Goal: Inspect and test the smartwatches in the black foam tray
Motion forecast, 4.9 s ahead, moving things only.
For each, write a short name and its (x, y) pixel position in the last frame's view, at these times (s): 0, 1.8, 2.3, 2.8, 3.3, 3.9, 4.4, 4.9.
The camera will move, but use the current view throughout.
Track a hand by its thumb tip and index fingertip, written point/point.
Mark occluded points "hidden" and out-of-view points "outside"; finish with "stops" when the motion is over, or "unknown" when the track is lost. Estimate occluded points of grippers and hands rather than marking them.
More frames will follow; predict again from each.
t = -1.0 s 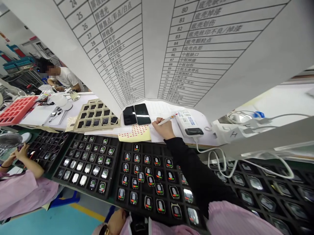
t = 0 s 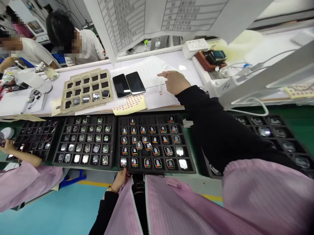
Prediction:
right hand: (164, 80)/(158, 77) (164, 173)/(160, 169) (211, 187)/(204, 184) (250, 195)/(237, 188) (257, 178)/(253, 163) (263, 183)/(250, 167) (271, 185)/(248, 173) (303, 188)/(280, 173)

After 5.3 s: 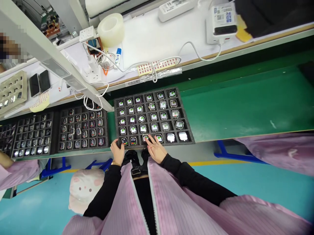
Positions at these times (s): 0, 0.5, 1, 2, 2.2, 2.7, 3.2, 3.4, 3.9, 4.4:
left hand: (122, 144)/(119, 139) (146, 141)/(147, 134) (147, 148)/(147, 138) (146, 150)/(145, 139) (145, 149)/(144, 139) (143, 148)/(143, 139) (132, 143)/(125, 136) (125, 141)/(116, 138) stops
right hand: (149, 146)/(144, 138) (164, 147)/(160, 137) (165, 146)/(159, 137) (166, 145)/(160, 136) (164, 145)/(158, 137) (175, 144)/(170, 135) (188, 143)/(183, 135) (192, 143)/(186, 134) (190, 136)/(185, 127) (185, 129)/(178, 122)

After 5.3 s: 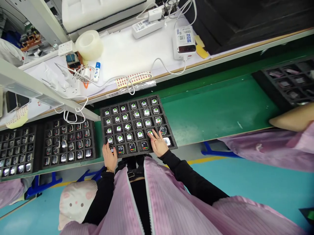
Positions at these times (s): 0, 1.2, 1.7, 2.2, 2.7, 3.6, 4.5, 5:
left hand: (114, 149)/(108, 142) (112, 150)/(108, 143) (112, 150)/(108, 142) (111, 149)/(109, 142) (108, 143)/(105, 135) (109, 139)/(104, 131) (104, 134)/(106, 131) (103, 133)/(106, 131)
right hand: (151, 140)/(146, 133) (125, 146)/(121, 141) (124, 144)/(119, 138) (123, 141)/(119, 135) (119, 136)/(117, 131) (128, 133)/(126, 128) (136, 129)/(134, 124) (148, 128)/(146, 123)

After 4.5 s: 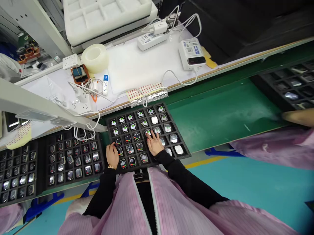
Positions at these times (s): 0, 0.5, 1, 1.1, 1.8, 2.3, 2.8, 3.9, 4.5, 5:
left hand: (114, 147)/(115, 143) (113, 146)/(115, 143) (113, 145)/(115, 143) (113, 145)/(115, 143) (113, 145)/(115, 143) (115, 145)/(114, 143) (113, 146)/(115, 144) (111, 147)/(115, 145) (114, 140)/(114, 134) (115, 140)/(114, 133)
right hand: (148, 140)/(145, 134) (161, 138)/(157, 132) (164, 135)/(162, 129) (168, 135)/(166, 128) (167, 123)/(163, 119) (162, 124)/(158, 119) (155, 126)/(152, 121) (134, 133)/(130, 129) (125, 136)/(121, 132) (131, 131)/(127, 127)

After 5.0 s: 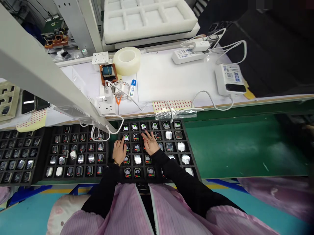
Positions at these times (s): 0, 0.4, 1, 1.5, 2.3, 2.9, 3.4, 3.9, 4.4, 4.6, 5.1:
left hand: (125, 145)/(125, 137) (125, 145)/(123, 137) (123, 145)/(122, 138) (123, 145)/(123, 139) (123, 145)/(123, 138) (123, 144)/(123, 138) (123, 143)/(123, 138) (123, 143)/(123, 138) (121, 160)/(117, 153) (123, 171)/(118, 163) (130, 175)/(118, 165)
right hand: (145, 140)/(140, 134) (140, 134)/(136, 129) (131, 132)/(127, 127) (139, 131)/(135, 126) (156, 128)/(152, 124) (170, 127)/(166, 123) (178, 127)/(173, 123) (181, 127)/(177, 123) (200, 160)/(193, 158) (197, 160)/(191, 158) (197, 158)/(192, 155)

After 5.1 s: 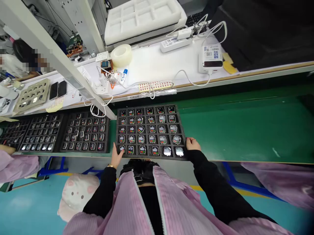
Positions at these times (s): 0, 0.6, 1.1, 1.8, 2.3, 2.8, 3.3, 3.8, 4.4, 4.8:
left hand: (123, 149)/(115, 143) (123, 151)/(114, 143) (123, 151)/(116, 144) (119, 149)/(116, 143) (119, 148)/(116, 143) (118, 148)/(116, 144) (134, 161)/(138, 157) (136, 161)/(140, 157) stops
right hand: (188, 139)/(185, 139) (134, 162)/(129, 154) (135, 157)/(130, 149) (142, 156)/(136, 148) (149, 164)/(144, 153) (151, 164)/(145, 155) (160, 165)/(157, 152) (167, 165)/(167, 152) (181, 162)/(185, 150) (179, 164)/(182, 150)

